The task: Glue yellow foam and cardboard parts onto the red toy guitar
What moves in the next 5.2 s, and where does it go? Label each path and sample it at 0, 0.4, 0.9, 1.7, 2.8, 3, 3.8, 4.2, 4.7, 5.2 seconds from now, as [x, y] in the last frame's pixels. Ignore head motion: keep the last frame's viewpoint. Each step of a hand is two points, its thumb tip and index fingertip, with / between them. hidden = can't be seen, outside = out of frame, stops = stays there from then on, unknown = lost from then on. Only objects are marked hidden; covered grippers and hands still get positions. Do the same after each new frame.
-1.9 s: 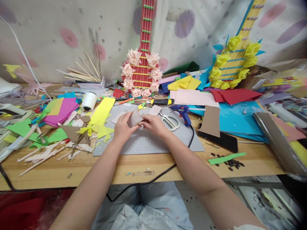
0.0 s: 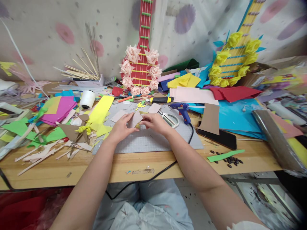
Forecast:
cardboard piece with yellow foam prongs: [137, 119] [137, 119] [137, 118] [126, 113] [116, 111] stops
left hand: [139, 129]/[136, 112] [139, 129]/[136, 112] [139, 128]/[135, 112] [125, 112]/[125, 110] [109, 112]/[118, 109] [109, 112]/[117, 108] [107, 110]/[116, 107] stops
right hand: [140, 123]/[143, 126] [141, 123]/[143, 126] [140, 123]/[141, 125] [161, 100]/[161, 100] [149, 112]/[149, 111] [148, 113]/[149, 111] [147, 114]/[147, 112] stops

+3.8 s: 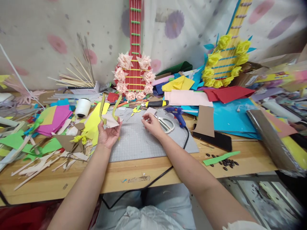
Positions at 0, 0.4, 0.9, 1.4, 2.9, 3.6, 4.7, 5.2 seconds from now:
cardboard piece with yellow foam prongs: [111, 119] [110, 119] [110, 119] [110, 120] [110, 124] [108, 124] [113, 118] [119, 116]
left hand: [101, 119]/[111, 115] [101, 119]/[109, 116] [101, 119]/[109, 116] [100, 119]/[108, 116] [98, 123]/[115, 118] [97, 122]/[113, 116] [103, 118]/[113, 114] [115, 119]/[117, 114]
right hand: [142, 120]/[142, 118] [141, 121]/[142, 118] [141, 121]/[141, 119] [141, 121]/[142, 119] [172, 115]/[176, 114] [172, 115]/[175, 113] [180, 125]/[185, 117] [169, 130]/[174, 130]

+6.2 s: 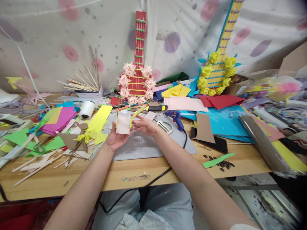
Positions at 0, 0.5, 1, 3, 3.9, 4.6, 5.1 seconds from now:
cardboard piece with yellow foam prongs: [124, 122] [128, 125] [135, 123] [151, 113] [150, 116] stops
red toy guitar with pink paper roses: [137, 80] [137, 80] [137, 80] [137, 78] hidden hidden [73, 134]
left hand: [114, 120]/[129, 119] [120, 120]/[132, 120] [127, 122]/[135, 121] [120, 88]/[117, 87] unknown
right hand: [134, 123]/[131, 115] [134, 123]/[135, 117] [138, 120]/[143, 116] [156, 113]/[158, 113] [155, 114]/[157, 114] [155, 117]/[157, 116] [154, 118]/[156, 116]

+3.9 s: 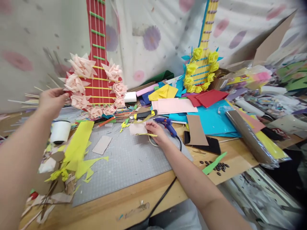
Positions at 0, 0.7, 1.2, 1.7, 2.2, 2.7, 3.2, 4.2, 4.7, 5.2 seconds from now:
cardboard piece with yellow foam prongs: [139, 129] [139, 131] [139, 133] [142, 129] [143, 146] [142, 150] [139, 150] [139, 152] [139, 150] [138, 149]
red toy guitar with pink paper roses: hidden hidden [41, 177] [15, 170] [25, 183] [22, 183] [20, 186] [26, 182] stops
right hand: [145, 127]/[146, 125] [145, 131]/[146, 128] [144, 132]/[146, 129] [149, 128]/[152, 126] [148, 148]/[149, 141] [146, 152]/[145, 145] [142, 151]/[142, 147] [144, 160]/[140, 144] [144, 157]/[139, 140] [142, 159]/[139, 135]

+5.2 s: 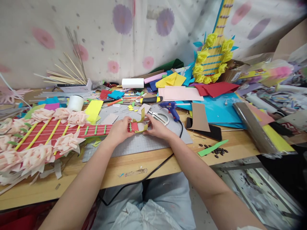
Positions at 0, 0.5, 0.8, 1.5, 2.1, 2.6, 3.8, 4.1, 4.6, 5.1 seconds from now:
red toy guitar with pink paper roses: [48, 135] [48, 135] [48, 135] [49, 135] [47, 135] [47, 136] [44, 137] [41, 137] [0, 135] outside
blue hot glue gun: [170, 106] [170, 106] [170, 106] [170, 106] [170, 106] [170, 106] [170, 107] [170, 106] [169, 96] [145, 109]
left hand: [133, 133]/[131, 120] [134, 133]/[131, 121] [134, 133]/[131, 122] [133, 130]/[130, 119] [133, 128]/[130, 120] [133, 128]/[129, 120] [134, 127]/[128, 116] [131, 125]/[127, 114] [118, 100]/[113, 89] [116, 96]/[115, 97]
right hand: [144, 134]/[143, 114] [144, 134]/[142, 114] [143, 134]/[142, 114] [144, 131]/[144, 111] [159, 119]/[159, 114] [158, 120]/[158, 116] [167, 112]/[172, 110] [169, 110]/[172, 109] [162, 102]/[162, 101] [137, 113]/[138, 116]

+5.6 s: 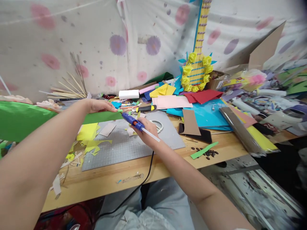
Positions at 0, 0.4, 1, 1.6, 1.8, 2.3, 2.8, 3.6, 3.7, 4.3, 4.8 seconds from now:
red toy guitar with pink paper roses: [29, 119] [30, 120] [28, 121] [32, 114] [35, 114] [35, 113] [35, 112] stops
blue hot glue gun: [135, 123] [134, 124] [139, 114] [133, 111] [133, 111] [133, 112] [133, 114] [134, 110] [133, 111] [133, 112] [132, 110]
left hand: [117, 111]/[117, 113] [116, 111]/[117, 112] [117, 109]/[117, 112] [118, 105]/[118, 110] [118, 105]/[118, 110] stops
right hand: [131, 127]/[134, 123] [132, 128]/[134, 124] [136, 119]/[138, 113] [135, 112]/[133, 107] [135, 113]/[133, 107] [136, 115]/[134, 109] [136, 115]/[133, 109] [136, 112]/[134, 106] stops

